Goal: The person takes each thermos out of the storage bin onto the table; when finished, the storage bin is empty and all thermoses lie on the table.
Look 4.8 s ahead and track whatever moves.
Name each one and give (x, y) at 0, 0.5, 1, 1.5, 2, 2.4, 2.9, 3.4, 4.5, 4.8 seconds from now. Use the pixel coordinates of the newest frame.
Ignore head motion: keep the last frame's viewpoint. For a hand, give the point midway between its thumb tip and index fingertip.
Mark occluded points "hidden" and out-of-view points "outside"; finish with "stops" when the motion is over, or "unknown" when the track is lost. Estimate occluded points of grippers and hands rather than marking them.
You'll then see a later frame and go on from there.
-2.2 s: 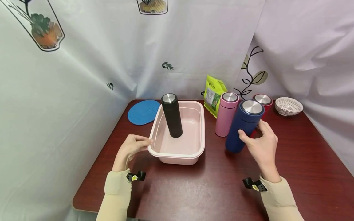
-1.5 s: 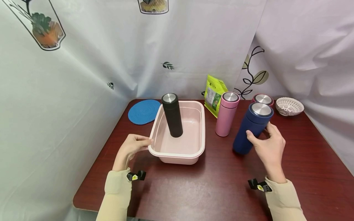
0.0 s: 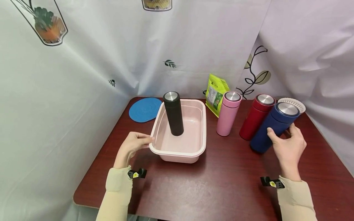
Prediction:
dark blue thermos: (273, 127) (279, 124) (283, 121) (288, 120) stops
right hand: (277, 125) (283, 122) (286, 119) (290, 120) (298, 117) (294, 118) (282, 117) (257, 115) (216, 109) (206, 109)

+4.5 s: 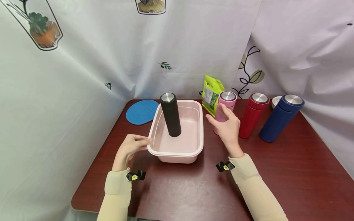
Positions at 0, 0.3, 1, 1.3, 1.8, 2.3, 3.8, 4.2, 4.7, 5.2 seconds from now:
black thermos: (171, 115) (171, 115) (171, 115) (171, 115) (171, 115) (171, 115) (172, 115) (175, 109) (182, 105) (191, 106)
right hand: (212, 109) (202, 109) (192, 110) (188, 109) (181, 108) (175, 109) (169, 112) (173, 107) (181, 104) (190, 107)

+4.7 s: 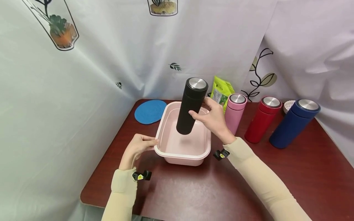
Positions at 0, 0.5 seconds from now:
black thermos: (191, 106) (200, 107)
right hand: (190, 105) (199, 109)

